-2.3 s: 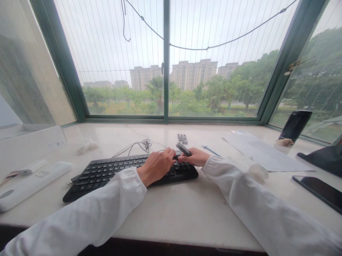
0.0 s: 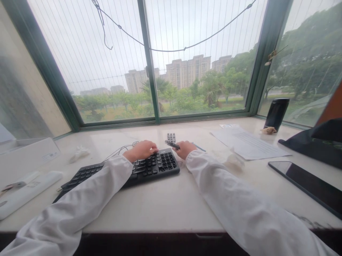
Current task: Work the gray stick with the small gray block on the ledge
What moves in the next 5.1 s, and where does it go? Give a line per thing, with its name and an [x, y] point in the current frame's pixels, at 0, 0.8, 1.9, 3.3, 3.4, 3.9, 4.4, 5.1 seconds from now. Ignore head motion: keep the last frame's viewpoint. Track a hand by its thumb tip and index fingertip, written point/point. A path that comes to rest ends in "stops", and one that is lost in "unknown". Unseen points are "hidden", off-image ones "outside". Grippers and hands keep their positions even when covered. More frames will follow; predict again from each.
gray stick-shaped prying tool: [173, 145] [177, 135] [168, 140] [161, 147] [166, 144] [170, 139] [167, 142] [174, 140]
small gray keycap: hidden [162, 161] [162, 161] [163, 160] [163, 160] [158, 148] stops
left hand: [159, 150]/[157, 152] [161, 161]/[163, 158] [161, 162]/[163, 159] [162, 162]/[160, 162] [162, 162]/[161, 161] [158, 148]/[157, 146] [160, 154]/[161, 149] [158, 151]/[158, 149]
right hand: [174, 149]/[176, 150] [168, 131]/[170, 144] [160, 137]/[165, 146] [150, 146]/[157, 157] [154, 143]/[161, 155] [163, 144]/[165, 147] [160, 149]/[162, 152] [173, 144]/[175, 146]

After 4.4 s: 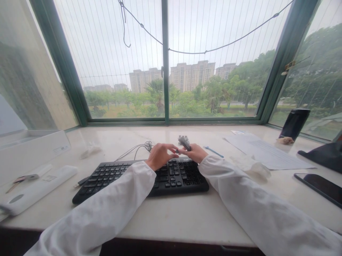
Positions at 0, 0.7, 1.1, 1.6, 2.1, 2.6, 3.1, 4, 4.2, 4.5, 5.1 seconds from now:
small gray keycap: [178, 151] [175, 151] [172, 145] [173, 135] [176, 135] stops
left hand: [179, 155]/[179, 150] [177, 153]/[176, 151] [172, 148]/[171, 146] [174, 137]/[172, 135] [177, 136]/[176, 134] [177, 137]/[176, 136] [177, 137]/[176, 136] [176, 138]/[176, 136] stops
right hand: [179, 150]/[179, 154] [190, 146]/[190, 149] [195, 149]/[196, 151] stops

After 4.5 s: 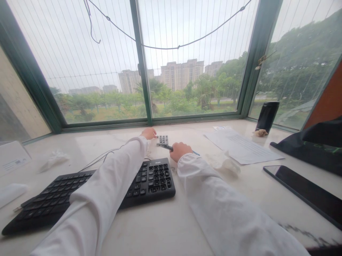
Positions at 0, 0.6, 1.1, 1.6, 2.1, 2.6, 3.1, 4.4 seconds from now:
gray stick-shaped prying tool: [167, 146] [166, 146] [166, 141] [167, 137] [164, 144] [161, 146] [159, 146] [150, 160]
left hand: [157, 138]/[156, 135] [156, 137]/[155, 134] [147, 156]/[149, 157] [147, 167]/[150, 168] [149, 172]/[152, 172] [149, 172]/[153, 171] [149, 172]/[153, 171] [149, 172]/[149, 175]
right hand: [172, 152]/[174, 151] [172, 151]/[173, 151] [166, 143]/[168, 145] [157, 131]/[160, 139] [155, 138]/[158, 147] [150, 145]/[158, 154] [149, 149]/[157, 156] [135, 162]/[145, 172]

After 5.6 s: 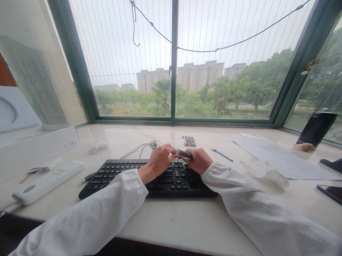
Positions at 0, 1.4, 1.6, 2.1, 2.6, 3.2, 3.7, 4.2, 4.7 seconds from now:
gray stick-shaped prying tool: [185, 154] [198, 146] [197, 147] stops
small gray keycap: [176, 152] [181, 154] [179, 152] [182, 135] [185, 138] stops
left hand: [177, 155]/[175, 156] [177, 155]/[176, 153] [176, 153]/[175, 151] [180, 136]/[179, 136] [183, 138]/[182, 137] [182, 139]/[182, 139] [183, 139]/[181, 138] [181, 136]/[179, 134] unknown
right hand: [183, 156]/[186, 161] [200, 150]/[202, 152] [201, 151]/[203, 152] [201, 154]/[202, 153] stops

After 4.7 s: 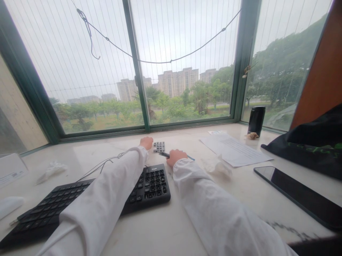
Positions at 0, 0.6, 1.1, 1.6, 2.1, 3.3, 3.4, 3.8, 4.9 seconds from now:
gray stick-shaped prying tool: [165, 154] [164, 151] [169, 140] [154, 149] [159, 148] [154, 156] [153, 156] [154, 156] [144, 161]
right hand: [167, 159]/[171, 156] [166, 155]/[170, 155] [163, 133]/[162, 146] [151, 140]/[151, 152] [153, 139]/[153, 150] [144, 154]/[149, 167] [144, 155]/[148, 167] [145, 156]/[149, 168] [133, 163]/[140, 174]

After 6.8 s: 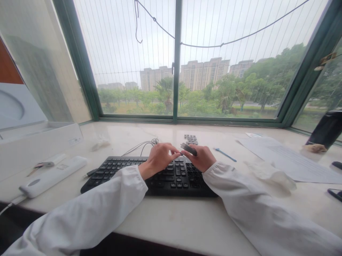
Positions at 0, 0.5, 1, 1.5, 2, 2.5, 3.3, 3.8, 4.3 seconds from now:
gray stick-shaped prying tool: [189, 149] [187, 151] [187, 151] [187, 152] [200, 144] [202, 145] stops
small gray keycap: [180, 153] [178, 151] [179, 151] [178, 151] [176, 148] [182, 136] [185, 138] stops
left hand: [181, 153]/[179, 154] [180, 152]/[177, 152] [180, 154]/[180, 150] [180, 156]/[179, 153] [176, 150]/[176, 147] [181, 137]/[181, 137] [186, 139]/[185, 137] [187, 140]/[186, 137] [187, 137]/[186, 134]
right hand: [183, 151]/[188, 155] [183, 153]/[187, 157] [184, 153]/[185, 157] [183, 153]/[184, 158] [202, 148]/[205, 151] [206, 149]/[208, 150] stops

